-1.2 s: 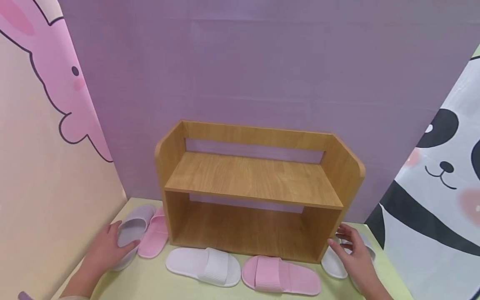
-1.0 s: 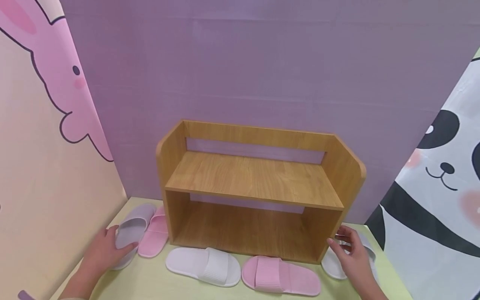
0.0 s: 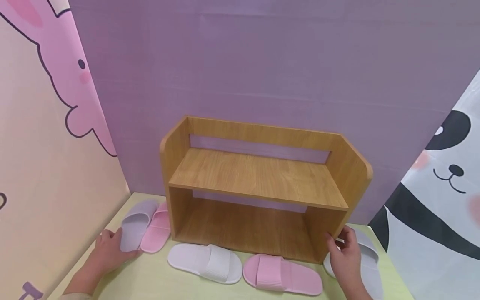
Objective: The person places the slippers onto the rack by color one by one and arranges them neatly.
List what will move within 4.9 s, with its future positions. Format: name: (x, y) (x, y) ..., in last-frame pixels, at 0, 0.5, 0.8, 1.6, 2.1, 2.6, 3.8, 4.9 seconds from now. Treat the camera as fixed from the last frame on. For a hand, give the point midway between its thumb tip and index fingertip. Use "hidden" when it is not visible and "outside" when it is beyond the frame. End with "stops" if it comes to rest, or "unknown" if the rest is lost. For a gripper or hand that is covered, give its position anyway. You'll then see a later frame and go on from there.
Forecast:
lavender slipper: (137, 227) (135, 226) (135, 223) (136, 207) (136, 193) (139, 185) (135, 163) (161, 151)
left hand: (146, 236) (144, 236) (143, 231) (142, 219) (144, 209) (148, 203) (145, 186) (166, 177)

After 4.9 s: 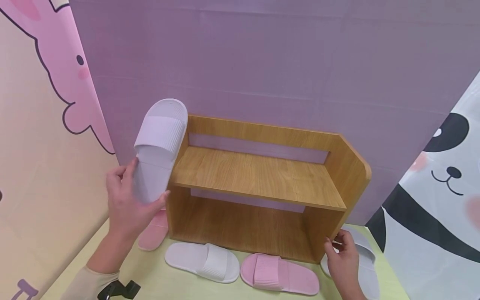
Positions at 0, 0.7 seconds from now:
lavender slipper: (159, 149) (188, 151)
left hand: (164, 175) (192, 174)

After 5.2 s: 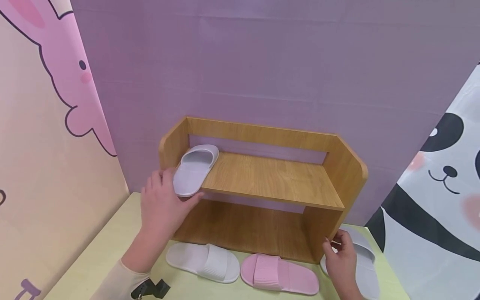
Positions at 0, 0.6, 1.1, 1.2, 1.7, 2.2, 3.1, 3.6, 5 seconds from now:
left hand: (199, 182) (180, 187) (183, 200) (183, 201) (184, 207) (183, 209) stops
right hand: (334, 232) (334, 232) (334, 232) (335, 232) (334, 233) (334, 232) (348, 242) (356, 254) (362, 269)

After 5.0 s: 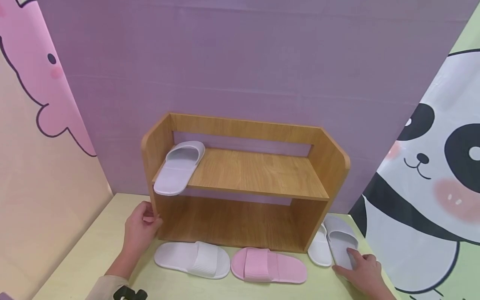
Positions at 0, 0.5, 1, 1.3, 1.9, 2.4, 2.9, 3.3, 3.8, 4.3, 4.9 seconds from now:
lavender slipper: (343, 245) (343, 245) (347, 241) (353, 229) (366, 207) (381, 188) (375, 180) (347, 174) (309, 174) (281, 173) (254, 173)
right hand: (347, 255) (347, 254) (352, 251) (356, 243) (363, 226) (373, 211) (366, 206) (344, 202) (314, 199) (291, 194) (268, 190)

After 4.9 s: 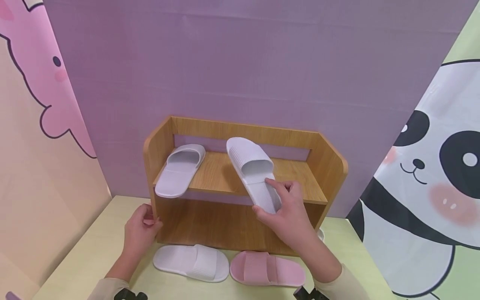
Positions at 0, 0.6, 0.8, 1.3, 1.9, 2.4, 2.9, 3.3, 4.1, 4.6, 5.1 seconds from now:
lavender slipper: (255, 174) (239, 169) (234, 169) (229, 166) (225, 167) (220, 170) (217, 171) stops
right hand: (268, 193) (252, 183) (249, 182) (242, 177) (233, 181) (228, 185) (224, 188) (223, 189) (228, 190) (248, 197) (265, 219)

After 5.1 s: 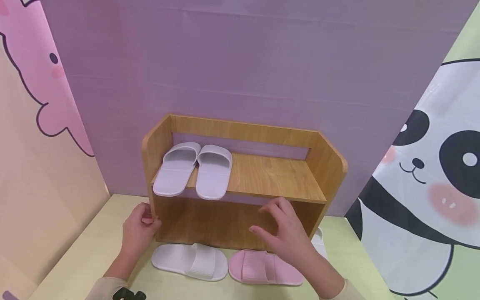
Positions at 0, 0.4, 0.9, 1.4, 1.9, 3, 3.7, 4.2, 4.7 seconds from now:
pink slipper: (266, 268) (266, 268) (266, 268) (266, 268) (266, 268) (264, 269) (265, 264) (268, 256) (272, 243)
right hand: (263, 219) (283, 228) (294, 242) (292, 258) (285, 267) (284, 268) (288, 265) (292, 260) (296, 251)

